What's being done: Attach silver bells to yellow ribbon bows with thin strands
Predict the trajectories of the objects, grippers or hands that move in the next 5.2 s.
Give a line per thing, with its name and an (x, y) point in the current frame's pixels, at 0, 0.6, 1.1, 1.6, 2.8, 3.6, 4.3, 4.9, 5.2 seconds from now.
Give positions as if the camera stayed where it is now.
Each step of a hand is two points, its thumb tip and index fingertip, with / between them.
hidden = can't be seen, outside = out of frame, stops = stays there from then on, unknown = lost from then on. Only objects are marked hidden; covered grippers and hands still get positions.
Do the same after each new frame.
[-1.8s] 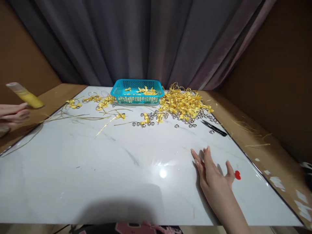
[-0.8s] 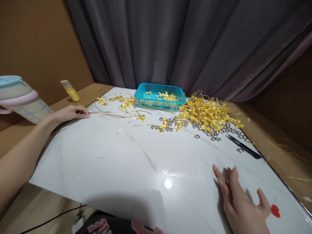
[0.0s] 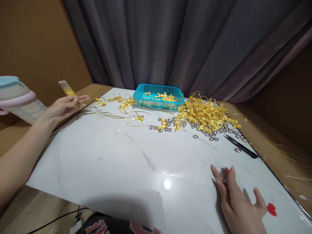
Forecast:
short thin gold strand: (80, 101) (85, 102) (114, 120) (163, 153) (163, 158) (167, 161) (165, 161) (165, 161) (167, 161)
left hand: (83, 102)/(80, 102) (83, 101)/(74, 92) unknown
right hand: (219, 185)/(220, 166) (227, 185)/(230, 169) (237, 182)/(231, 166) (156, 175)/(165, 158) (156, 164)/(157, 168) (163, 152)/(174, 172) (166, 162)/(170, 172) (166, 150)/(169, 174) (169, 144)/(171, 169)

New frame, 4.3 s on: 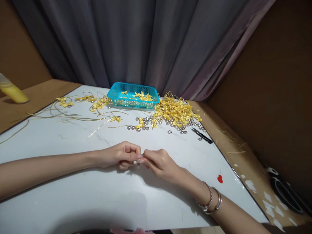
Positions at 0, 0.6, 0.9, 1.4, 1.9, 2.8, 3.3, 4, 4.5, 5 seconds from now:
thin gold strand: hidden hidden hidden hidden hidden hidden (223, 122) (147, 163) stops
left hand: (143, 157)/(135, 162) (139, 158)/(143, 166) (140, 157)/(143, 164) (143, 154)/(143, 161) (144, 152)/(144, 161) (146, 152)/(145, 160) (145, 154)/(144, 163) (145, 158)/(144, 166) stops
right hand: (142, 159)/(147, 167) (141, 147)/(146, 170) (144, 142)/(148, 165) (143, 152)/(146, 159) (191, 132)/(189, 139) unknown

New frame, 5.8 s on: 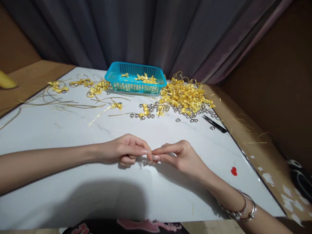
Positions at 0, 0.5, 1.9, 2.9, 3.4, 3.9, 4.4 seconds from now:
right hand: (152, 158)/(147, 155) (152, 157)/(147, 157) (155, 157)/(144, 160) (152, 156)/(151, 160) stops

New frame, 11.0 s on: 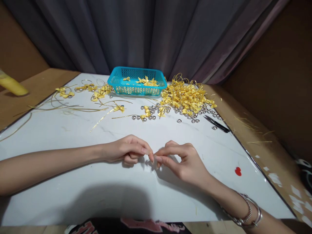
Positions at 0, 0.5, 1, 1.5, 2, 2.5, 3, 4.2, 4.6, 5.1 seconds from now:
right hand: (157, 156)/(152, 163) (156, 159)/(151, 166) (154, 159)/(153, 169) (154, 159)/(153, 169) (155, 158)/(154, 167) (156, 155)/(154, 165) (157, 155)/(154, 164) (157, 160)/(154, 169) stops

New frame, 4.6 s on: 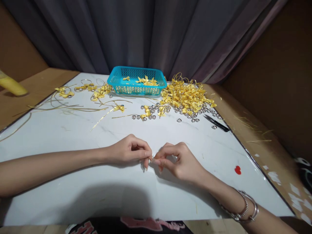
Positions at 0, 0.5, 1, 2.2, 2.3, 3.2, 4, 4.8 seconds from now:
short thin gold strand: (151, 159) (152, 159) (153, 156) (152, 157) (155, 155) (197, 121) (191, 100) (210, 88)
thin gold strand: (153, 159) (153, 159) (154, 158) (153, 158) (156, 157) (197, 122) (192, 99) (211, 87)
left hand: (152, 154)/(151, 163) (153, 156)/(153, 163) (153, 150)/(151, 158) (151, 144)/(148, 151) (148, 137)/(145, 144) (130, 115)/(133, 113) (184, 107)/(190, 130) (167, 113)/(168, 127)
right hand: (156, 159)/(155, 168) (155, 160)/(156, 169) (155, 161)/(156, 167) (154, 159)/(155, 165) (156, 157)/(158, 163) (200, 126)/(203, 132) (197, 101)/(199, 105) (218, 91)/(215, 94)

